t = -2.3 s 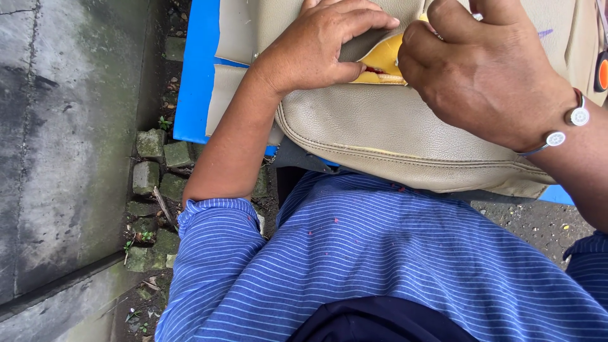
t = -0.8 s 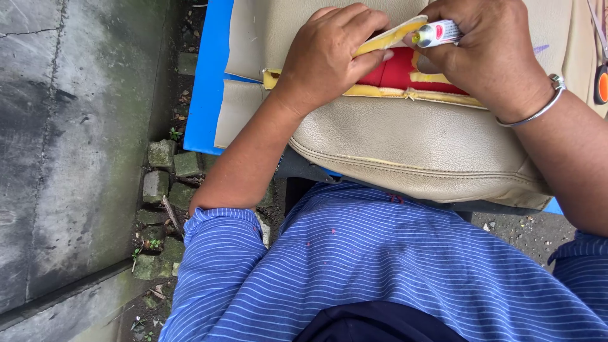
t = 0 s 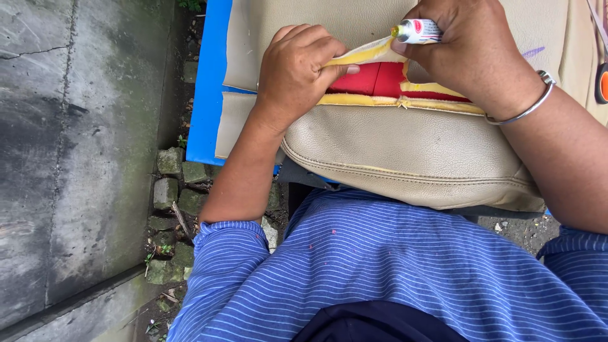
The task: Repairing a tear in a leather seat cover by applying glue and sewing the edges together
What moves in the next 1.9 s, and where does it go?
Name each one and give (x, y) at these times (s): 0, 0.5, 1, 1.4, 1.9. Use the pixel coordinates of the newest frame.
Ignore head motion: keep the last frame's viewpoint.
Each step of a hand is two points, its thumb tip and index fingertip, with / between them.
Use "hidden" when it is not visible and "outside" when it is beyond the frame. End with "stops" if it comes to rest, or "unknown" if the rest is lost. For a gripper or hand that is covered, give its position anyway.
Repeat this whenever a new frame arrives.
beige leather seat cover: (399, 90) (397, 93) (394, 97) (395, 101) (415, 100)
glue tube: (419, 31) (421, 44) (422, 47) (431, 24) (512, 51)
left hand: (360, 66)/(344, 53) (338, 74)/(325, 65) (312, 76)/(315, 75) (306, 75)/(303, 60) (343, 130)/(338, 76)
right hand: (397, 43)/(403, 38) (414, 58)/(403, 43) (409, 62)/(409, 45) (423, 52)/(419, 44) (485, 79)/(477, 58)

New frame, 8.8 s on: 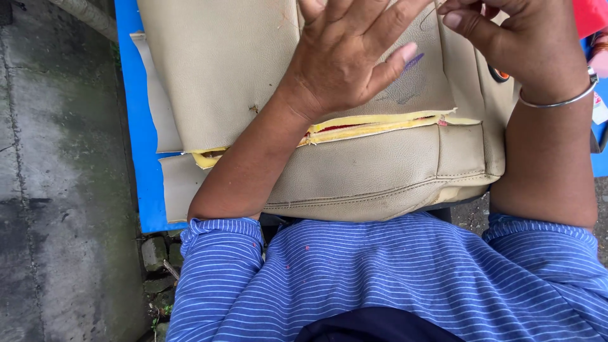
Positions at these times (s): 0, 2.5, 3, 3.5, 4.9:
thin brown thread: (441, 11) (329, 67) (319, 73) (339, 75) (350, 89)
left hand: (410, 43)/outside (314, 90)/(324, 96) (321, 64)/(328, 71) (233, 78)/(263, 60) (348, 97)/(346, 80)

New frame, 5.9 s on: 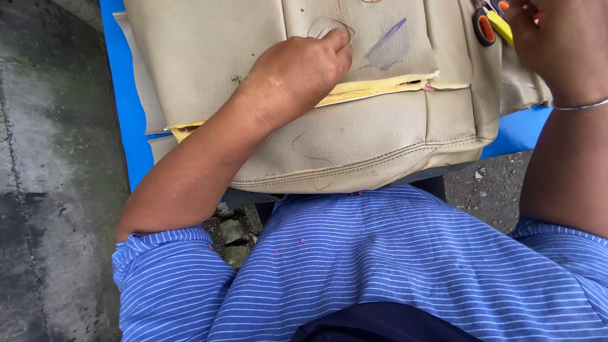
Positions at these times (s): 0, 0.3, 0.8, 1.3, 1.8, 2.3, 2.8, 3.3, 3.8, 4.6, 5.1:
orange and black scissors: (486, 13) (486, 13) (487, 13) outside (423, 46) (388, 66) (375, 74) (366, 74) (351, 82) (347, 121) (464, 6)
thin brown thread: (334, 33) (313, 44) (344, 18) (330, 34) (313, 43) (317, 43) (311, 57) (317, 57) (303, 54) (286, 56) (306, 9)
left hand: (315, 64)/(327, 65) (330, 34)/(333, 6) (322, 52)/(340, 11) (314, 47)/(332, 7) (320, 55)/(316, 10) (328, 71)/(331, 14) (323, 83)/(340, 25) (316, 73)/(334, 18) (259, 18)/(330, 8) (263, 16)/(276, 7) (273, 3)/outside
right hand: (518, 0)/(515, 5) (504, 27)/(515, 8) (486, 32)/(505, 2) outside (451, 76)/(417, 38) (429, 83)/(394, 57) (427, 83)/(388, 63) (416, 81)/(377, 67) (400, 100)/(363, 72) (403, 139)/(362, 111) (479, 26)/outside

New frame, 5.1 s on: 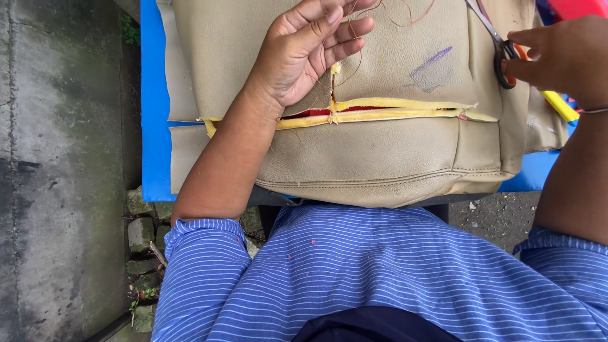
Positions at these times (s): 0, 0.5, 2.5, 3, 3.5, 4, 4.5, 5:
orange and black scissors: (500, 44) hidden outside stops
thin brown thread: (366, 24) (358, 35) (399, 10) outside (408, 9) outside outside (381, 7)
left hand: (335, 13)/(354, 5) (348, 32)/(364, 11) outside/(390, 18) outside (384, 5)/outside outside outside outside
right hand: (505, 64)/(515, 34) (398, 8)/(392, 8) (393, 23)/(417, 43) unknown

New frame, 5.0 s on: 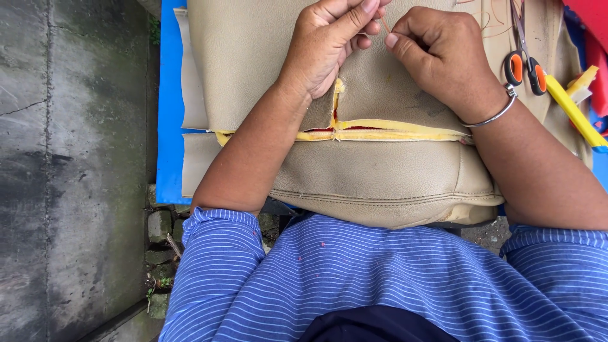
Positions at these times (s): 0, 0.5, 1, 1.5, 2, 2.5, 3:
thin brown thread: (388, 27) (406, 35) (404, 33) (394, 46) (405, 64) (407, 68) (404, 84)
left hand: (372, 3)/(385, 2) (392, 27)/(401, 31) (398, 40)/(405, 44) (401, 64)/(402, 81) (397, 63)/(390, 85) (394, 63)/(387, 88) (392, 71)/(383, 97)
right hand: (389, 37)/(398, 46) (411, 5)/(420, 8) (400, 17)/(405, 31) (391, 40)/(387, 33) (396, 43)/(383, 19) (391, 42)/(390, 41) (394, 55)/(388, 39)

